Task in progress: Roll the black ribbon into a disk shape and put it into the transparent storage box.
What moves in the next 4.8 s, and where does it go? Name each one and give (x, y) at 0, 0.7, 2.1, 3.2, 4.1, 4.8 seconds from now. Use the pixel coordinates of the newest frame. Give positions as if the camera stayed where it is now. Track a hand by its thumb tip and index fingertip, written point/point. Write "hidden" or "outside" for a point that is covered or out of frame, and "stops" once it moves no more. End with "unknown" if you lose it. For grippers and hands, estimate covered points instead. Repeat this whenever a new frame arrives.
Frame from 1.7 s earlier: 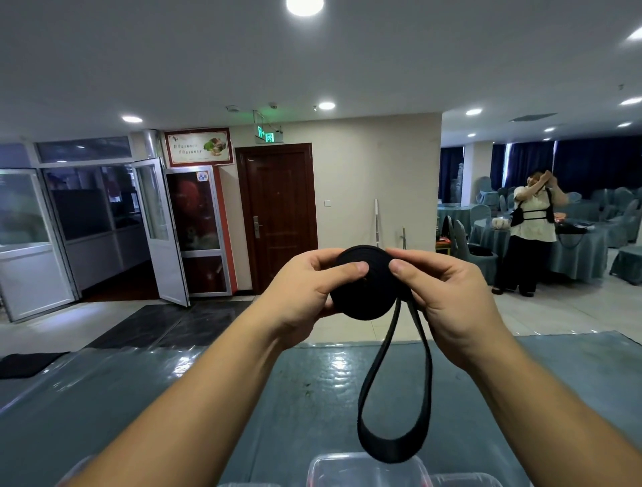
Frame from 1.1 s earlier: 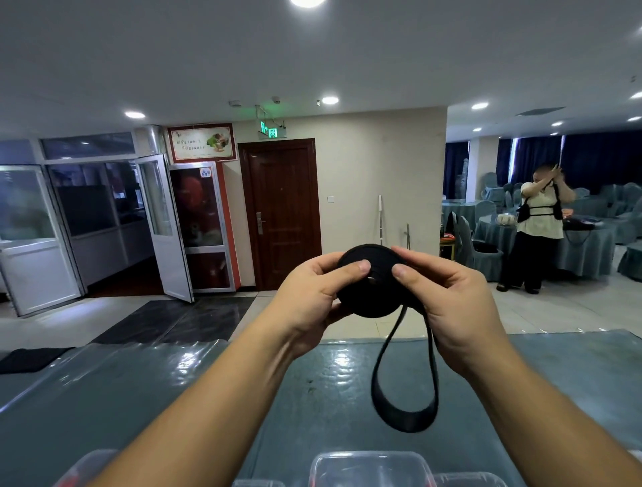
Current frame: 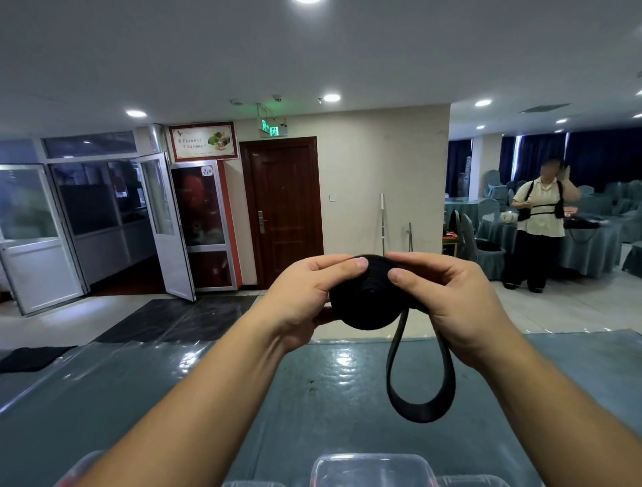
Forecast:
black ribbon: (368, 292) (375, 296) (376, 300) (388, 308) (386, 319) (394, 403)
left hand: (364, 262)/(373, 267) (374, 273)/(379, 273) (365, 290)/(370, 286) (380, 308)/(382, 292) (376, 310)/(379, 305) (387, 395)/(387, 398)
right hand: (394, 274)/(388, 253) (400, 272)/(393, 256) (402, 274)/(396, 264) (421, 289)/(402, 273) (427, 324)/(416, 307) (417, 410)/(421, 402)

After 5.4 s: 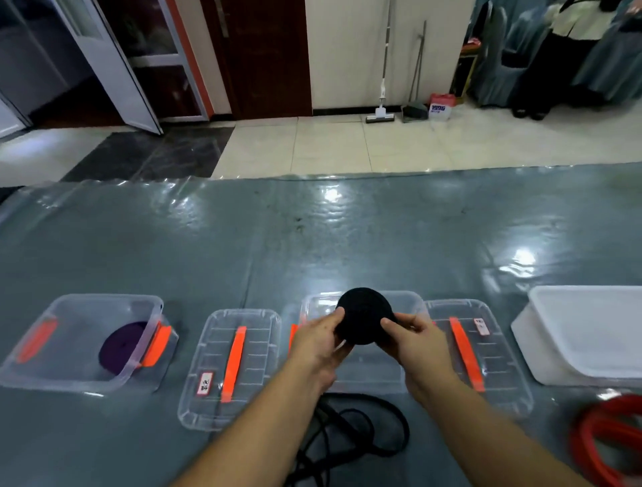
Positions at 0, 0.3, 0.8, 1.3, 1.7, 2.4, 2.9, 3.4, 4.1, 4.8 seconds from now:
black ribbon: (364, 315) (358, 328) (359, 345) (361, 344) (360, 344) (361, 339) (360, 345) stops
black ribbon: (346, 438) (346, 438) (346, 438) (346, 438) (346, 438) (346, 438) (346, 438) (346, 438) (346, 438) (316, 434)
left hand: (344, 315)/(348, 316) (339, 328)/(343, 321) (347, 341)/(342, 337) (345, 342)/(344, 340) (346, 341)/(342, 338) (347, 347)/(343, 349) (357, 345)/(356, 335) (342, 425)/(345, 415) outside (312, 426)/(315, 417)
right hand: (383, 322)/(384, 319) (376, 330)/(377, 325) (373, 343)/(374, 336) (373, 343)/(372, 336) (374, 341)/(374, 335) (378, 338)/(381, 344) (381, 339)/(383, 340) (377, 404)/(371, 397) outside (330, 437)/(314, 419)

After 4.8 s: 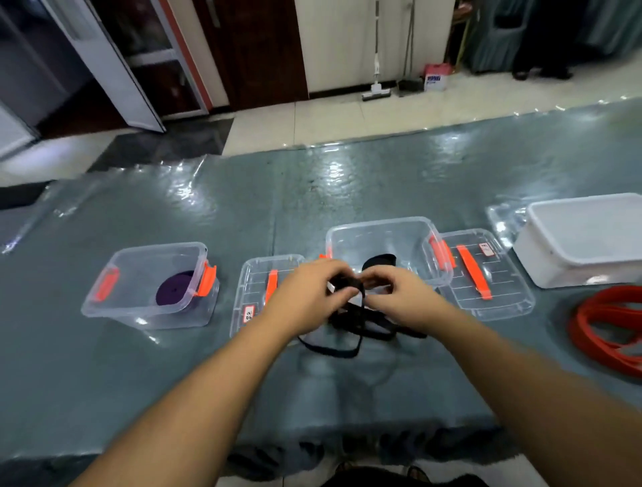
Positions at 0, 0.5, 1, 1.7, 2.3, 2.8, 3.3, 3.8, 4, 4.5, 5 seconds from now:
black ribbon: (353, 316) (393, 257) (443, 121) (424, 105) (425, 81) (427, 63) (434, 26) (422, 6) outside (416, 26) outside
left hand: (353, 289)/(354, 283) (376, 115)/(380, 101) outside outside outside outside outside outside outside outside outside
right hand: (367, 300)/(354, 286) (411, 143)/(404, 132) outside outside outside outside outside outside outside outside outside

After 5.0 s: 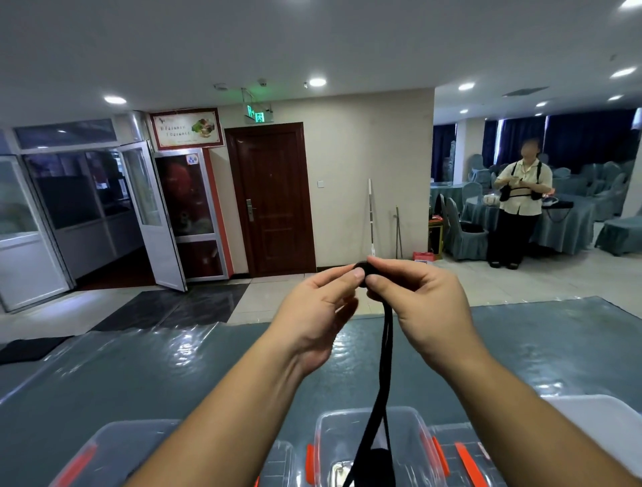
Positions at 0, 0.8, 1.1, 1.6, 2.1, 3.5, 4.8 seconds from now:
black ribbon: (366, 275) (365, 275) (364, 259) (367, 272) (369, 273) (370, 251) (374, 248)
left hand: (363, 276)/(368, 269) (357, 274)/(363, 269) (355, 260)/(362, 256) (363, 266)/(365, 265) (367, 257)/(371, 259) (356, 242)/(363, 243) (365, 240)/(374, 236)
right hand: (369, 279)/(369, 255) (373, 277)/(366, 263) (372, 258)/(364, 254) (370, 267)/(361, 275) (375, 265)/(361, 271) (383, 245)/(372, 247) (387, 242)/(375, 243)

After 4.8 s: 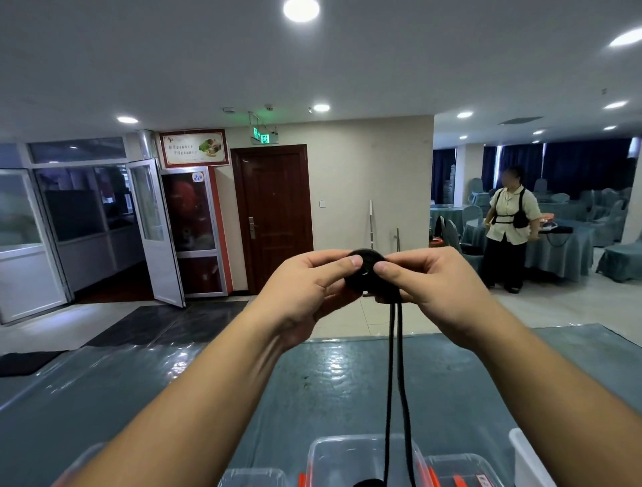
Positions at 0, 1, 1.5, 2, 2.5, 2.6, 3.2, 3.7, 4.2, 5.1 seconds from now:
black ribbon: (366, 272) (365, 278) (367, 283) (368, 295) (367, 291) (365, 287) (363, 274) (367, 274) (369, 273) (363, 273)
left hand: (357, 265)/(366, 261) (358, 274)/(362, 271) (359, 276)/(363, 273) (363, 292)/(367, 285) (363, 274)/(368, 276) (361, 269)/(365, 274) (356, 268)/(360, 269) (362, 270)/(366, 269) (363, 269)/(365, 267) (362, 277)/(364, 268)
right hand: (378, 267)/(367, 267) (377, 275)/(366, 273) (379, 273)/(367, 272) (376, 288)/(366, 290) (378, 281)/(365, 278) (378, 277)/(366, 274) (379, 270)/(368, 265) (381, 266)/(370, 263) (387, 269)/(375, 267) (384, 274)/(372, 275)

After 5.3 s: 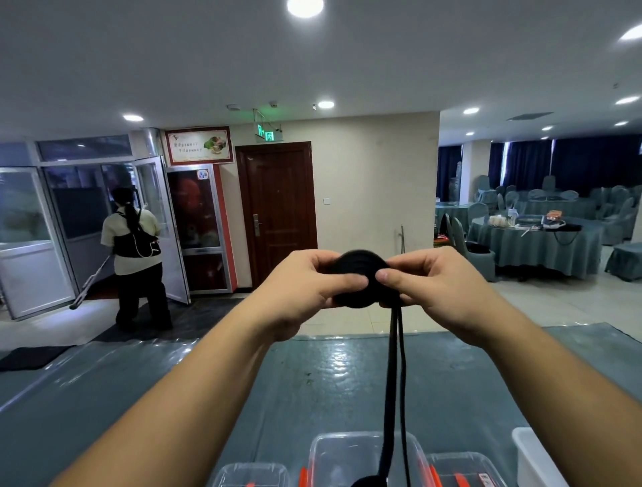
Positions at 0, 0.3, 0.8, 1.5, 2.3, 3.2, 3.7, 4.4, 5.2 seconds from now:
black ribbon: (360, 279) (364, 286) (359, 286) (363, 272) (359, 263) (361, 267) (360, 279) (360, 276) (366, 266)
left hand: (363, 283)/(366, 270) (368, 284)/(370, 272) (364, 280)/(369, 270) (362, 269)/(368, 261) (361, 263)/(363, 254) (361, 273)/(355, 256) (364, 279)/(362, 259) (363, 278)/(363, 261) (366, 296)/(366, 274)
right hand: (380, 273)/(368, 272) (382, 278)/(370, 275) (380, 280)/(368, 281) (385, 266)/(371, 267) (384, 267)/(371, 270) (386, 263)/(373, 262) (382, 269)/(370, 271) (384, 265)/(372, 264) (389, 252)/(375, 254)

